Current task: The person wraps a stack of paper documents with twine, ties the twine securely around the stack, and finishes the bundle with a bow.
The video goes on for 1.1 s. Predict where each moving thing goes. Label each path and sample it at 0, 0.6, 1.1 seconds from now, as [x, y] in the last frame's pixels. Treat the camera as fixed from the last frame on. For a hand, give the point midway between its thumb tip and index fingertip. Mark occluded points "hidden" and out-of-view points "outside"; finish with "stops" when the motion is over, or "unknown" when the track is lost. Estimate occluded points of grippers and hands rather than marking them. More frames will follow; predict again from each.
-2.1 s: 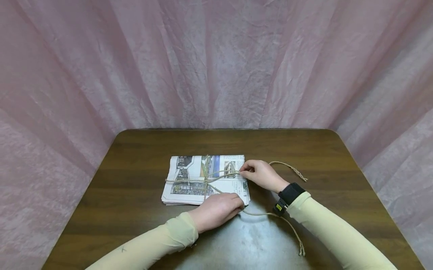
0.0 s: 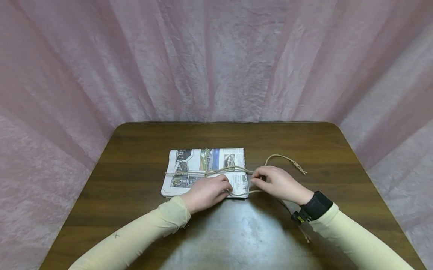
left hand: [228, 192] [227, 197] [216, 197]
right hand: [249, 180] [233, 163] [225, 156]

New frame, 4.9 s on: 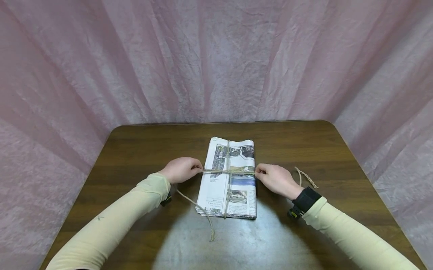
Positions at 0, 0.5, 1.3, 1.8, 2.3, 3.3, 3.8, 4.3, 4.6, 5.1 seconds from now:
left hand: [200, 171] [197, 173] [206, 179] [201, 179] [199, 179] [184, 165] [153, 161] [141, 164] stops
right hand: [253, 174] [256, 174] [247, 172] [250, 173] [251, 175] [255, 168] [275, 165] [308, 162] [311, 162] [311, 166]

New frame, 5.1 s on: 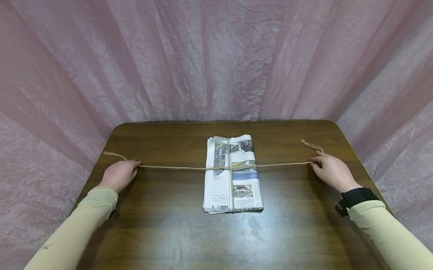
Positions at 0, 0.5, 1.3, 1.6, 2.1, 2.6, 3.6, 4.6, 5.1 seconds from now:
left hand: [138, 166] [137, 168] [186, 183] [191, 179] [189, 165] [192, 161] [188, 166] [208, 153] unknown
right hand: [308, 162] [306, 166] [278, 160] [256, 168] [258, 176] [266, 173] [271, 162] [258, 143] unknown

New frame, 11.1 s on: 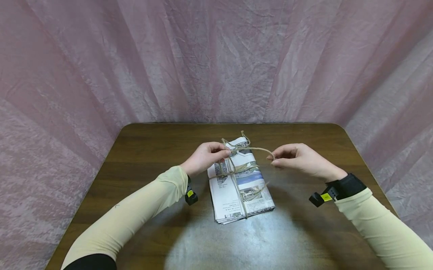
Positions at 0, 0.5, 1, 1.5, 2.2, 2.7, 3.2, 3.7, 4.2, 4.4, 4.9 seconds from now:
right hand: [269, 162] [261, 166] [248, 169] [237, 174] [241, 173] [256, 159] [239, 164] [233, 168] [239, 160] [247, 154] [271, 142]

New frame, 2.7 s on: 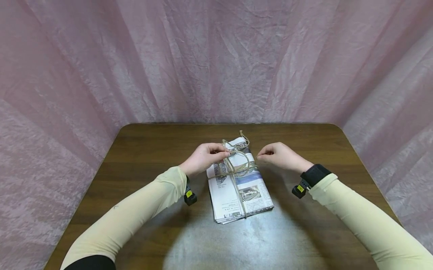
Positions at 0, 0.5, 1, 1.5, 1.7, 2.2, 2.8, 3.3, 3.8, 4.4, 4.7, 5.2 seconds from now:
left hand: [227, 155] [227, 155] [226, 155] [226, 155] [225, 155] [225, 155] [225, 156] [226, 157] [227, 157] [224, 152] [217, 155] [215, 157]
right hand: [255, 158] [239, 164] [232, 168] [238, 160] [246, 154] [269, 142] [285, 132] [278, 155] [244, 157] [238, 162] [241, 159] [245, 157]

